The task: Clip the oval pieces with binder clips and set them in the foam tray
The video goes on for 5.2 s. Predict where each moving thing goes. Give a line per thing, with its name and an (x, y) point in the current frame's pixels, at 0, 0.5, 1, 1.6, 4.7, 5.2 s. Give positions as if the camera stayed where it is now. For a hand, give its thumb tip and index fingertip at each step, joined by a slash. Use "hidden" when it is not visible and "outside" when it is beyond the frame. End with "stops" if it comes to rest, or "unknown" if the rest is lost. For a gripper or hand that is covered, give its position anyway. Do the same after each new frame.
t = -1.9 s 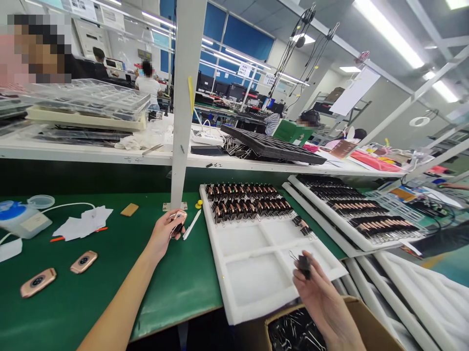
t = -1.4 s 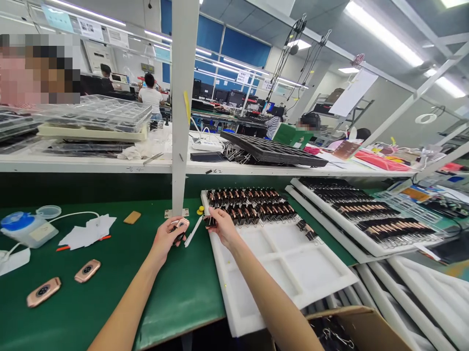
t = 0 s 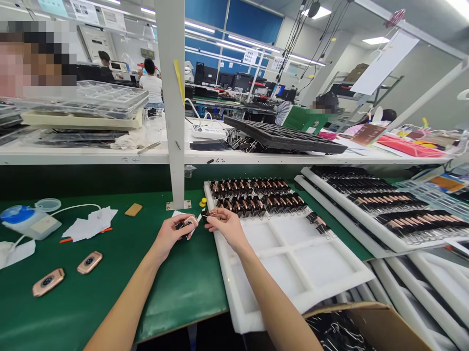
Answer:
black binder clip: (206, 214) (199, 221) (201, 221) (198, 228) hidden hidden
rose-gold oval piece: (89, 262) (89, 262) (89, 262) (89, 262) (179, 223) (182, 225)
left hand: (196, 224)/(195, 217) (200, 233)/(201, 226) (193, 224)/(194, 217) (195, 231)/(196, 223) (191, 223)/(189, 218) (190, 223)/(190, 217)
right hand: (207, 217)/(210, 214) (201, 224)/(202, 226) (208, 218)/(206, 224) (204, 225)/(204, 231) unknown

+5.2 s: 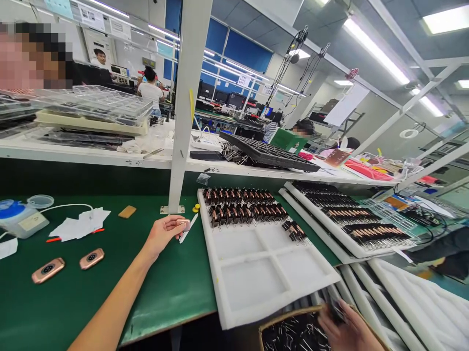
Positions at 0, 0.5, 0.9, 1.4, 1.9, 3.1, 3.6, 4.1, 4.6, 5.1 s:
black binder clip: hidden (200, 218) (197, 230) (192, 229) (190, 232) (177, 235) (176, 236) (174, 235) (175, 233) (174, 228)
black binder clip: hidden hidden hidden hidden hidden hidden (344, 284) (215, 211) (202, 221) (200, 236)

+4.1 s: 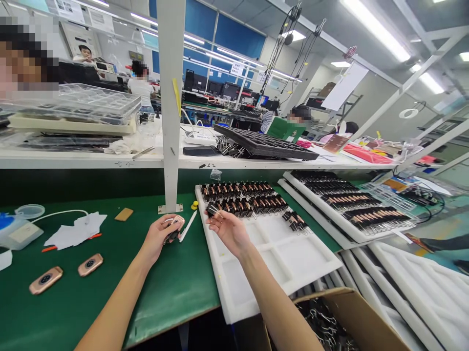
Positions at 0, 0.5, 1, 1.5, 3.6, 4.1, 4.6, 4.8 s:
rose-gold oval piece: (176, 223) (177, 222) (182, 230) (184, 239) hidden hidden hidden hidden
black binder clip: (212, 210) (199, 220) (199, 235) (193, 239) hidden hidden hidden hidden
rose-gold oval piece: (90, 264) (90, 264) (90, 264) (90, 264) hidden (180, 224) stops
black binder clip: hidden hidden hidden hidden hidden hidden (345, 286) (274, 237)
left hand: (182, 222)/(180, 217) (182, 222)/(182, 216) (185, 231)/(188, 223) (189, 241)/(191, 233) unknown
right hand: (221, 214)/(217, 220) (205, 227)/(203, 223) (206, 231)/(198, 235) (199, 238)/(193, 238) (291, 325)/(288, 324) (280, 325)/(285, 336) (340, 292)/(355, 297) (287, 248)/(278, 247)

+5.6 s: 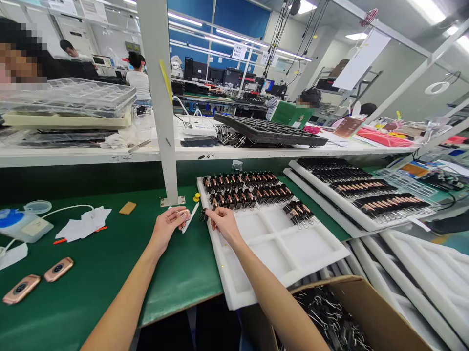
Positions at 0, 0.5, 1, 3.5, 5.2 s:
rose-gold oval piece: (181, 214) (189, 218) (190, 220) (182, 216) (212, 219)
black binder clip: (205, 214) (203, 219) (201, 220) (179, 228) (203, 215)
left hand: (189, 214)/(187, 208) (193, 216)/(192, 212) (194, 218)/(193, 214) (188, 214)/(187, 209) (163, 218)/(160, 211)
right hand: (207, 210)/(217, 220) (212, 212)/(207, 220) (210, 217)/(208, 206) unknown

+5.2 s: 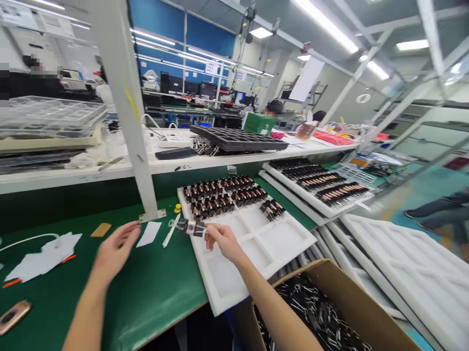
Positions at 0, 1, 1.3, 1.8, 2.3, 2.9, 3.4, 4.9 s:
rose-gold oval piece: (191, 227) (266, 210) (263, 211) (263, 211) hidden hidden hidden hidden
black binder clip: (182, 224) (261, 206) (259, 207) (259, 207) hidden hidden hidden hidden
black binder clip: (199, 229) (270, 216) (266, 217) (266, 217) hidden hidden hidden hidden
rose-gold oval piece: (13, 316) hidden hidden (166, 227) (161, 231) stops
right hand: (210, 225)/(208, 234) (270, 220)/(270, 218) (284, 228)/(287, 222) (262, 314)/(263, 309) (275, 304)/(274, 306) (282, 296)/(288, 307) unknown

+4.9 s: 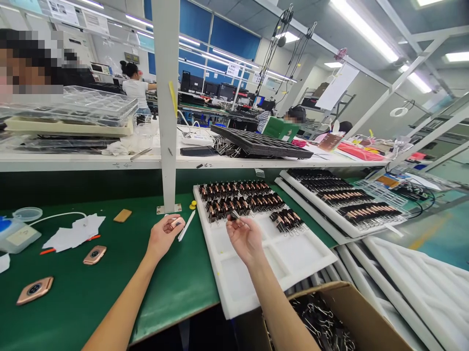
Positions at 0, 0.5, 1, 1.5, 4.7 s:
black binder clip: (234, 216) (201, 217) (197, 226) (194, 228) (177, 237)
right hand: (239, 217)/(240, 222) (206, 218)/(204, 223) (204, 224)/(197, 226) (201, 227)/(195, 228) (331, 301)/(314, 307)

